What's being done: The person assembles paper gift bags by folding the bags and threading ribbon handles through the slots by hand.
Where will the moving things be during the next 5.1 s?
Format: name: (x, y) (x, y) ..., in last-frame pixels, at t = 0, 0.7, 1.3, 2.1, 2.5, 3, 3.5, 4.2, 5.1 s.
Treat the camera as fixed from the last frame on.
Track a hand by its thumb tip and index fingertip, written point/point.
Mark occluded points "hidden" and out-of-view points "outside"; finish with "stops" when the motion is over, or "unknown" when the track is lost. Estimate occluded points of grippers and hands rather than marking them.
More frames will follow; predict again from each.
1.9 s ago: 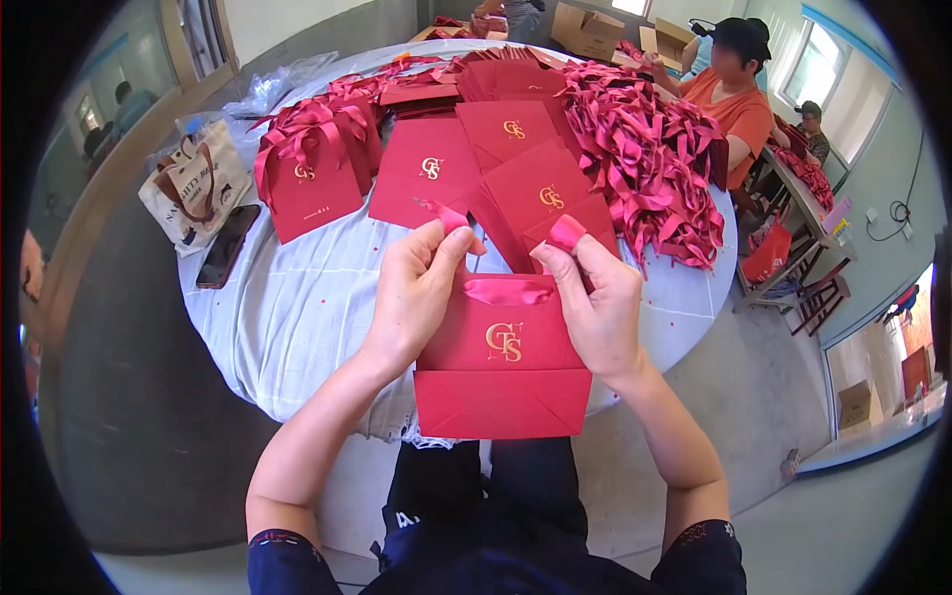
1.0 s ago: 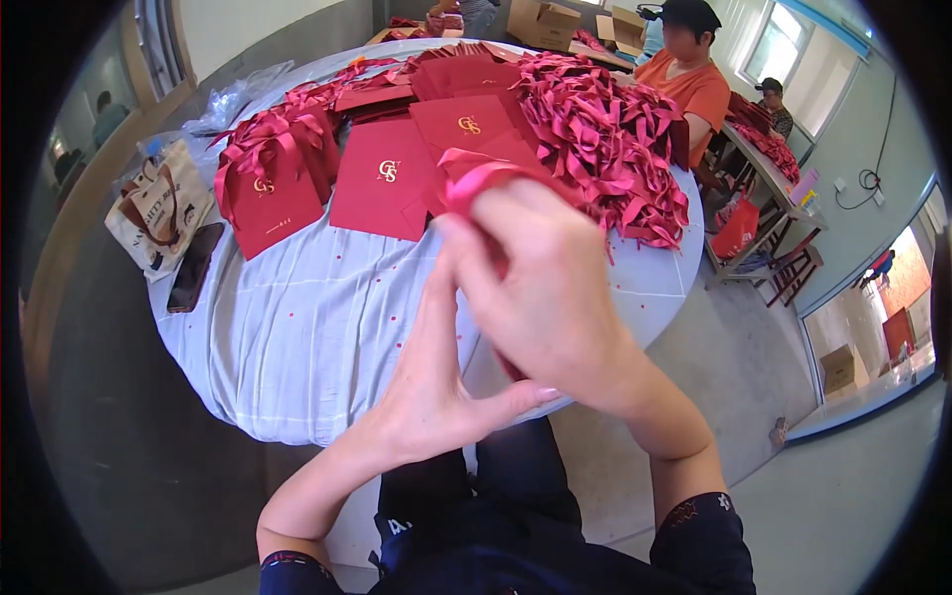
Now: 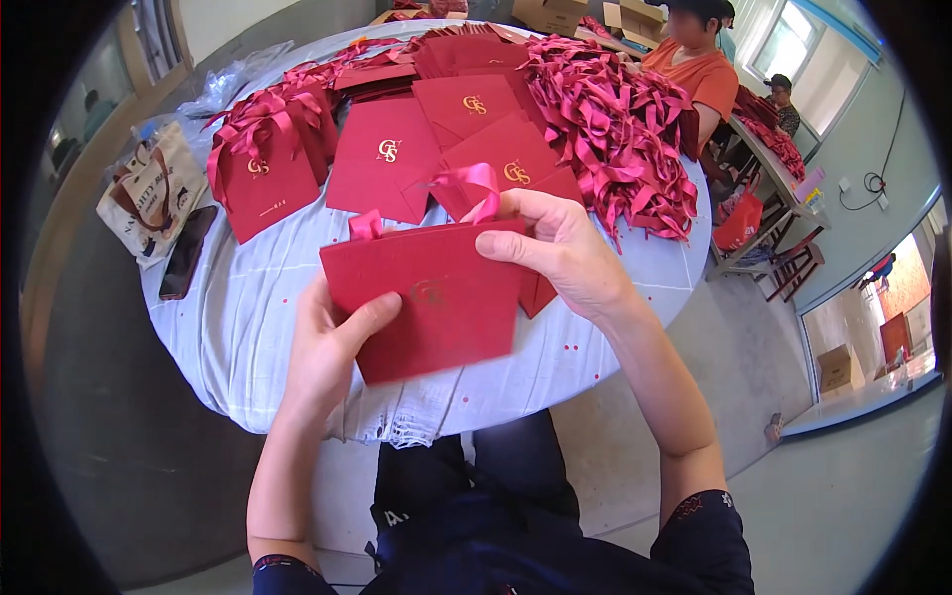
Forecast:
red paper gift bag with gold logo: (424, 300) (459, 285) (461, 275) (455, 263) (451, 260) (412, 264) (421, 258) (411, 266) (473, 264)
pink satin ribbon handle: hidden hidden hidden (613, 222) (610, 189) (468, 334) (467, 340) (464, 342) (486, 343)
left hand: (394, 303)/(380, 251) (389, 283)/(402, 270) (395, 258)/(400, 246) (383, 233)/(393, 225) (383, 232)/(391, 217) (366, 243)/(374, 229) (363, 220)/(374, 217) (362, 222)/(379, 220) (415, 266)/(441, 224)
right hand: (481, 248)/(468, 215) (498, 262)/(502, 225) (476, 221)/(493, 206) (604, 216)/(605, 208) (583, 174)/(586, 163) (436, 242)/(436, 233) (430, 236)/(427, 226) (412, 244)/(416, 246) (446, 256)/(454, 247)

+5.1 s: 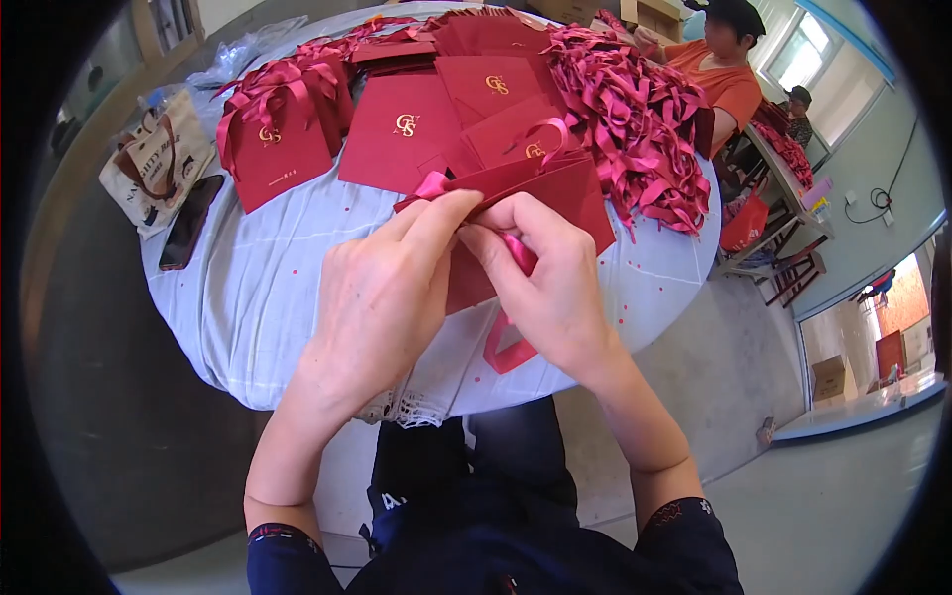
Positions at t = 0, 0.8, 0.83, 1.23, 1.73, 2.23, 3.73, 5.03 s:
red paper gift bag with gold logo: (498, 238) (509, 258) (509, 258) (521, 246) (510, 241) (518, 238) (531, 230) (541, 250)
pink satin ribbon handle: (506, 320) (517, 303) (517, 304) (490, 279) (478, 246) (489, 250) (493, 245) (583, 264)
left hand: (438, 237)/(469, 195) (449, 240)/(447, 197) (445, 239)/(446, 198) (460, 242)/(493, 201) (446, 235)/(489, 176) (448, 228)/(480, 196) (480, 215)/(485, 195) (524, 191)/(529, 197)
right hand: (469, 228)/(478, 220) (481, 216)/(491, 215) (480, 217)/(490, 216) (462, 139)/(467, 145) (510, 157)/(518, 171) (549, 313)/(539, 314) (514, 291)/(521, 277) (725, 307)/(701, 287)

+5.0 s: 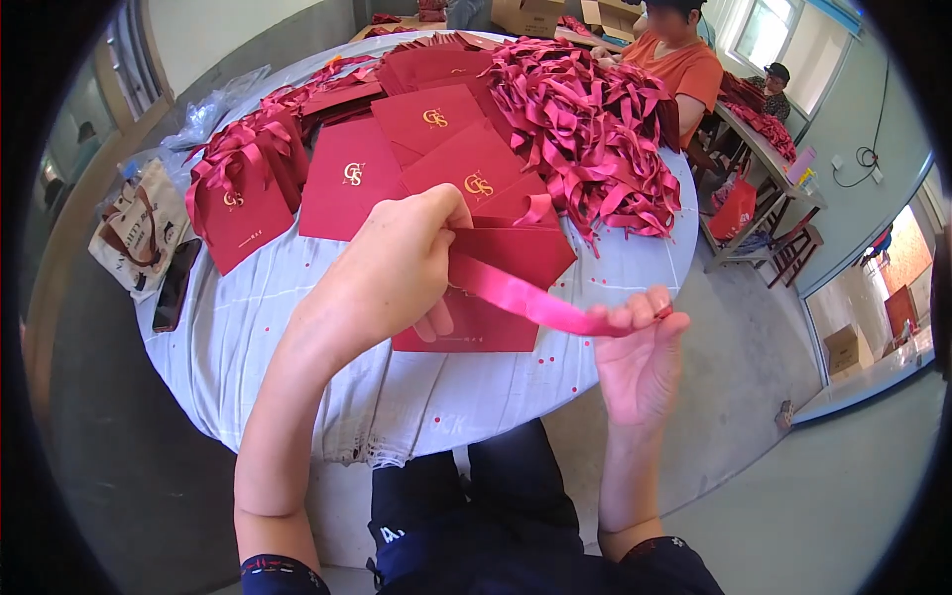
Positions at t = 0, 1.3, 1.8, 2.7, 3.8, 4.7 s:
red paper gift bag with gold logo: (476, 290) (465, 298) (467, 300) (462, 312) (467, 333) (470, 346)
pink satin ribbon handle: (521, 297) (484, 306) (484, 308) (485, 305) (489, 311) (491, 313)
left hand: (450, 234)/(458, 238) (478, 261)/(489, 252) (485, 259)/(489, 247) (475, 265)/(486, 249) (480, 282)/(486, 270) (483, 286)/(495, 267)
right hand: (684, 321)/(655, 303) (518, 276)/(502, 305) (512, 272)/(508, 300) (504, 278)/(509, 293) (524, 285)/(521, 297) (502, 287)/(514, 300)

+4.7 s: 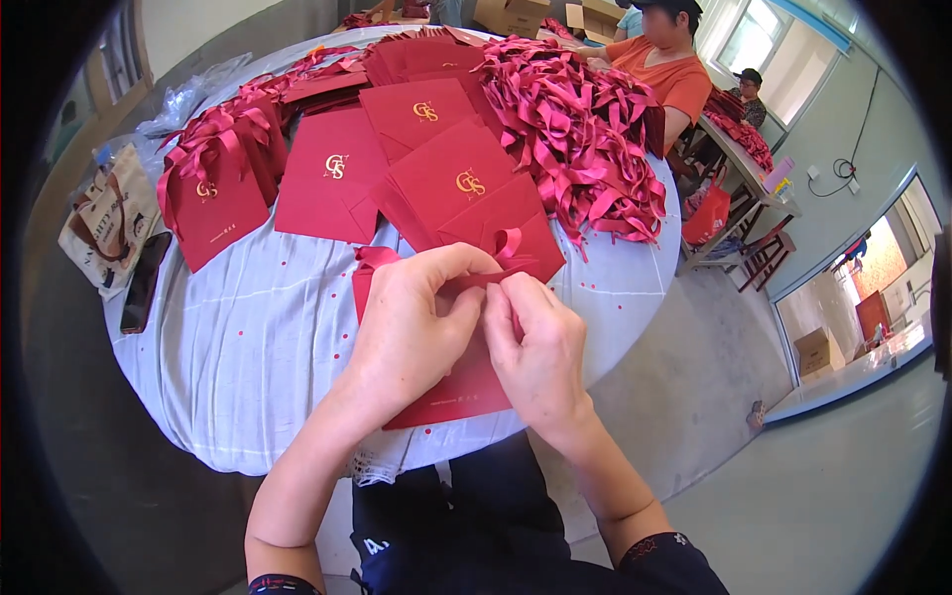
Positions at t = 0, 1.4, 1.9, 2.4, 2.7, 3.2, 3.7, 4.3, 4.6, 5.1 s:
red paper gift bag with gold logo: (461, 354) (478, 344) (465, 335) (475, 336) (470, 340) (473, 339) (477, 336) (456, 334) (436, 352) (436, 332)
pink satin ribbon handle: (483, 320) (492, 282) (492, 284) (521, 240) (536, 243) (531, 242) (530, 244) (467, 320) (443, 322) (441, 288)
left hand: (476, 290)/(488, 270) (459, 326)/(462, 309) (482, 353)/(470, 324) (466, 328)/(472, 312) (465, 330)/(473, 315) (456, 328)/(474, 304) (455, 328)/(482, 300) (335, 301)/(326, 296) (384, 303)/(399, 293) (414, 286)/(417, 249)
right hand: (495, 291)/(508, 305) (530, 152)/(513, 159) (521, 256)/(500, 279) (521, 205)/(481, 207) (547, 181)/(512, 180) (539, 187)/(511, 164) (545, 181)/(500, 161) (525, 189)/(485, 231) (471, 194)/(452, 238) (400, 241)/(408, 237)

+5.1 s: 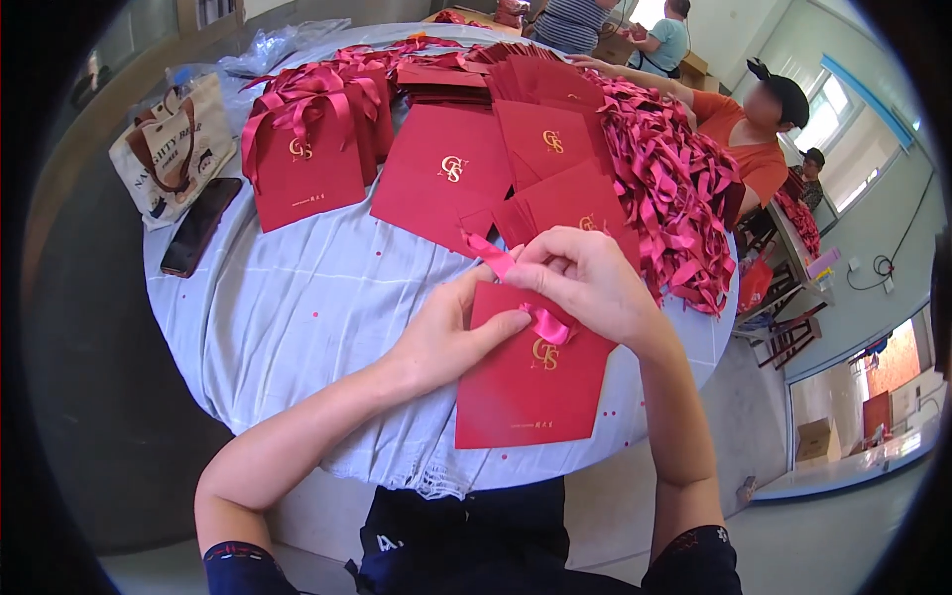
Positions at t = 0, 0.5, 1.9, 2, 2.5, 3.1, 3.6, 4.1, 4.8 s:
red paper gift bag with gold logo: (533, 364) (519, 362) (536, 378) (537, 380) (538, 388) (524, 348) (524, 332) (511, 344) (490, 324)
pink satin ribbon handle: (547, 324) (524, 316) (543, 331) (544, 334) (537, 335) (538, 274) (549, 264) (521, 274) (502, 264)
left hand: (528, 318)/(527, 278) (521, 327)/(516, 277) (516, 330)/(508, 290) (515, 332)/(509, 297) (525, 353)/(523, 331) (463, 272)/(473, 252) (447, 257)/(457, 229) (460, 266)/(465, 241) (457, 234)/(454, 194)
right hand: (519, 270)/(524, 266) (513, 274)/(519, 272) (512, 272)/(521, 264) (510, 271)/(517, 264) (497, 268)/(502, 263) (587, 203)/(587, 229) (546, 220)/(503, 239) (512, 243)/(503, 248) (540, 228)/(525, 208)

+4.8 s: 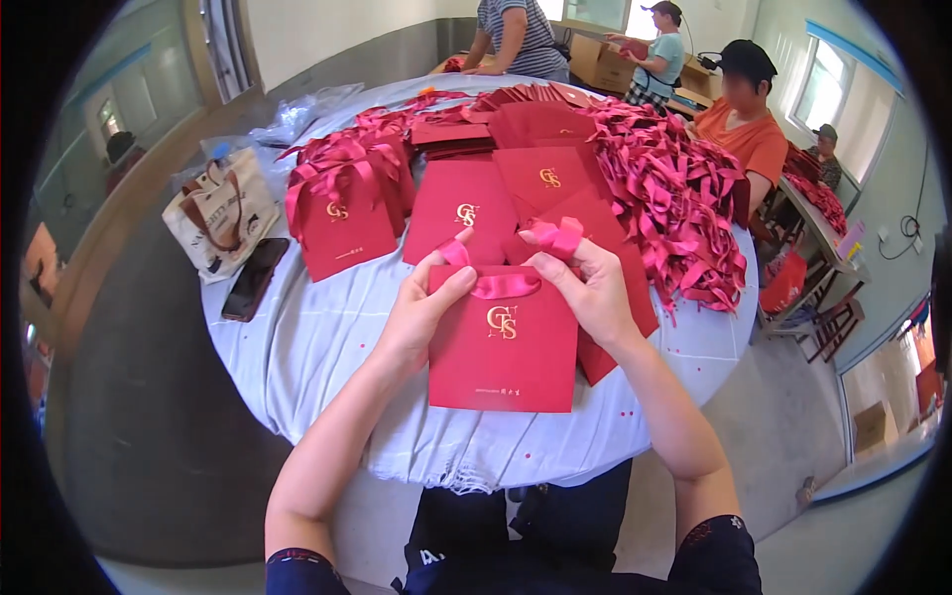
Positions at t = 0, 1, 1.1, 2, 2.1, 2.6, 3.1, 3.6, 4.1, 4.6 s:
red paper gift bag with gold logo: (503, 336) (386, 244) (362, 207) (346, 238) (354, 239) stops
pink satin ribbon handle: (503, 286) (363, 185) (332, 158) (328, 201) (335, 198) (345, 191) stops
red paper gift bag with gold logo: (583, 251) (583, 251) (583, 251) (583, 251) (583, 251) (566, 254) (579, 267) (599, 282) (456, 277) (406, 298)
stack of flat red paper bags: (593, 319) (593, 319) (593, 319) (593, 319) (593, 319) (593, 319) (593, 319) (581, 355) (584, 317) (562, 297)
left hand: (474, 268)/(471, 236) (333, 187)/(327, 157) (305, 159)/(296, 135) (305, 217)/(281, 204) (327, 227)/(310, 207) (524, 261)/(515, 216) (521, 270)/(532, 225) (538, 279)/(560, 235) (383, 287)/(381, 246) (341, 315)/(345, 272)
right hand: (541, 255)/(528, 240) (581, 220)/(562, 220) (578, 223)/(555, 227) (573, 226)/(550, 237) (577, 221)/(554, 231) (588, 274)/(608, 243) (594, 315)/(625, 274) (609, 325)/(638, 277) (594, 357)/(629, 294) (592, 320)/(620, 260)

